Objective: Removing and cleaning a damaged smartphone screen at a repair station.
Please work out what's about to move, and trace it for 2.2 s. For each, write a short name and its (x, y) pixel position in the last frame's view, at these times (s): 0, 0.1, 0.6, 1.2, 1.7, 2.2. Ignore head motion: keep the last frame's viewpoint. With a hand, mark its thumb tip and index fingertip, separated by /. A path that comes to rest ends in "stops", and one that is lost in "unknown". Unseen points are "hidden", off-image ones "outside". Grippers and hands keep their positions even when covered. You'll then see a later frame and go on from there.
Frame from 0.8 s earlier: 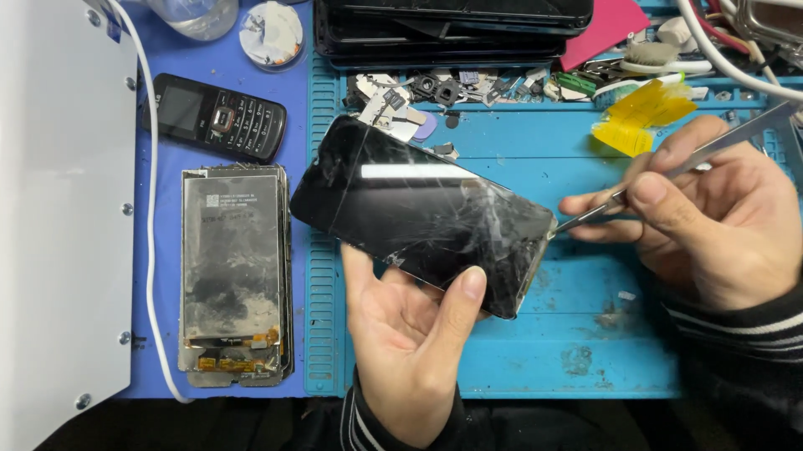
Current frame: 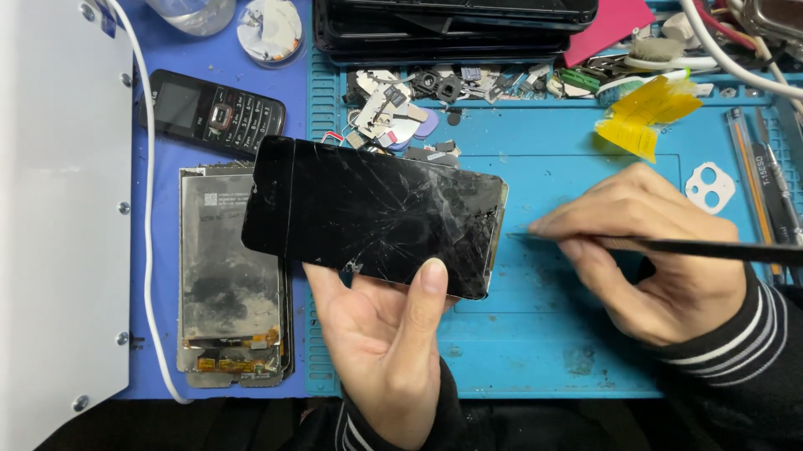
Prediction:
cracked black smartphone: (376, 217) (377, 217) (381, 218) (406, 216) (428, 214) (443, 216)
metal tweezers: (671, 246) (687, 275) (680, 341) (693, 204) (696, 146) (668, 166)
left hand: (444, 278)/(324, 183) (444, 279)/(323, 183) (447, 279)/(328, 182) (465, 286)/(361, 182) (477, 298)/(413, 191) (490, 300)/(431, 191)
right hand: (567, 247)/(551, 231) (564, 257)/(540, 246) (565, 279)/(537, 260) (681, 183)/(634, 199) (716, 135)/(669, 139) (650, 172)/(654, 155)

